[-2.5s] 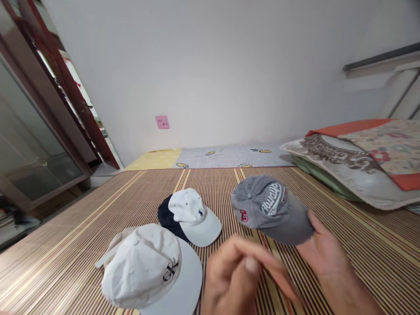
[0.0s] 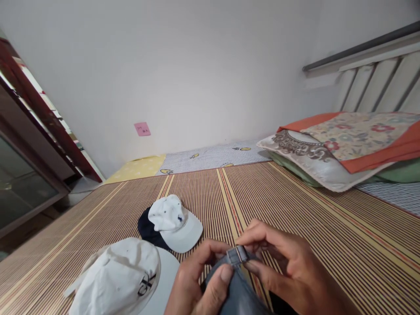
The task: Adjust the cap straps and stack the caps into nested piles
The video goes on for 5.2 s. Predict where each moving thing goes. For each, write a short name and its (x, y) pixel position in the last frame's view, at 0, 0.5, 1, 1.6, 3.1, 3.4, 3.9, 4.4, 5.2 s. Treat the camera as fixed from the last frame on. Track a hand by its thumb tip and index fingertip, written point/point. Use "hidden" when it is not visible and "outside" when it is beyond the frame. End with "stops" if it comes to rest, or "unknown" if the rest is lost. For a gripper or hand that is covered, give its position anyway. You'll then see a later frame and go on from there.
gray cap with Always lettering: (236, 287) (233, 293) (231, 296) (236, 298) (234, 300) (234, 300) (232, 301) (236, 298) (231, 294)
left hand: (230, 260)/(236, 263) (231, 254)/(231, 260) (226, 259)/(230, 263) (233, 260)/(229, 264) (229, 248)/(228, 260) (232, 251)/(232, 262) (232, 251)/(230, 264) (227, 247)/(228, 257) (198, 233)/(198, 243)
right hand: (245, 260)/(239, 255) (240, 261)/(231, 255) (243, 263)/(235, 260) (243, 265)/(233, 261) (246, 260)/(240, 260) (247, 257)/(238, 260) (246, 263)/(249, 269) (237, 252)/(229, 251) (249, 229)/(250, 240)

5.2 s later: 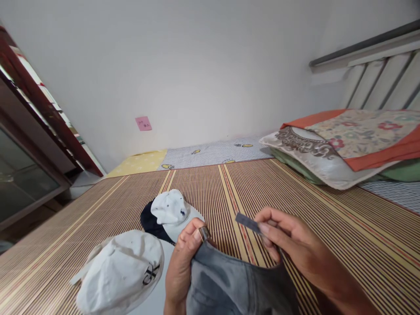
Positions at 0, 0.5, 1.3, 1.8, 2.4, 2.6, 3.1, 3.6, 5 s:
gray cap with Always lettering: (238, 284) (227, 273) (267, 231) (249, 252) (247, 252) (245, 249) (244, 255) (222, 242) (179, 218)
left hand: (204, 225)/(203, 236) (197, 213)/(200, 216) (281, 277)/(242, 208) (230, 224)/(237, 233) (214, 217)/(223, 213) (211, 217)/(218, 211) (225, 228)/(231, 224) (192, 215)/(190, 209) (166, 218)/(168, 215)
right hand: (255, 222)/(256, 233) (240, 278)/(227, 230) (275, 208)/(263, 202) (257, 220)/(245, 203) (251, 218)/(241, 212) (255, 212)/(245, 207) (245, 222)/(235, 218) (247, 210)/(238, 207) (211, 236)/(206, 227)

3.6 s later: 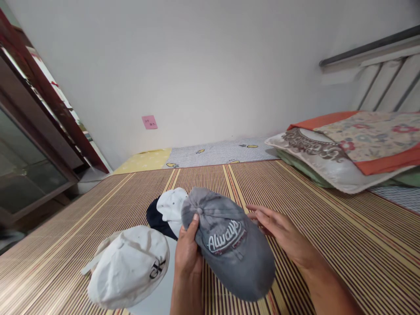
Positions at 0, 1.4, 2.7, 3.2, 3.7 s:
gray cap with Always lettering: (226, 241) (184, 216) stops
left hand: (198, 212)/(197, 207) (173, 215)/(175, 212) (227, 241)/(230, 238) (241, 277)/(235, 250) (237, 287)/(231, 258)
right hand: (254, 210)/(244, 207) (216, 234)/(211, 226) (233, 240)/(228, 225) (258, 268)/(252, 244) (335, 287)/(330, 257)

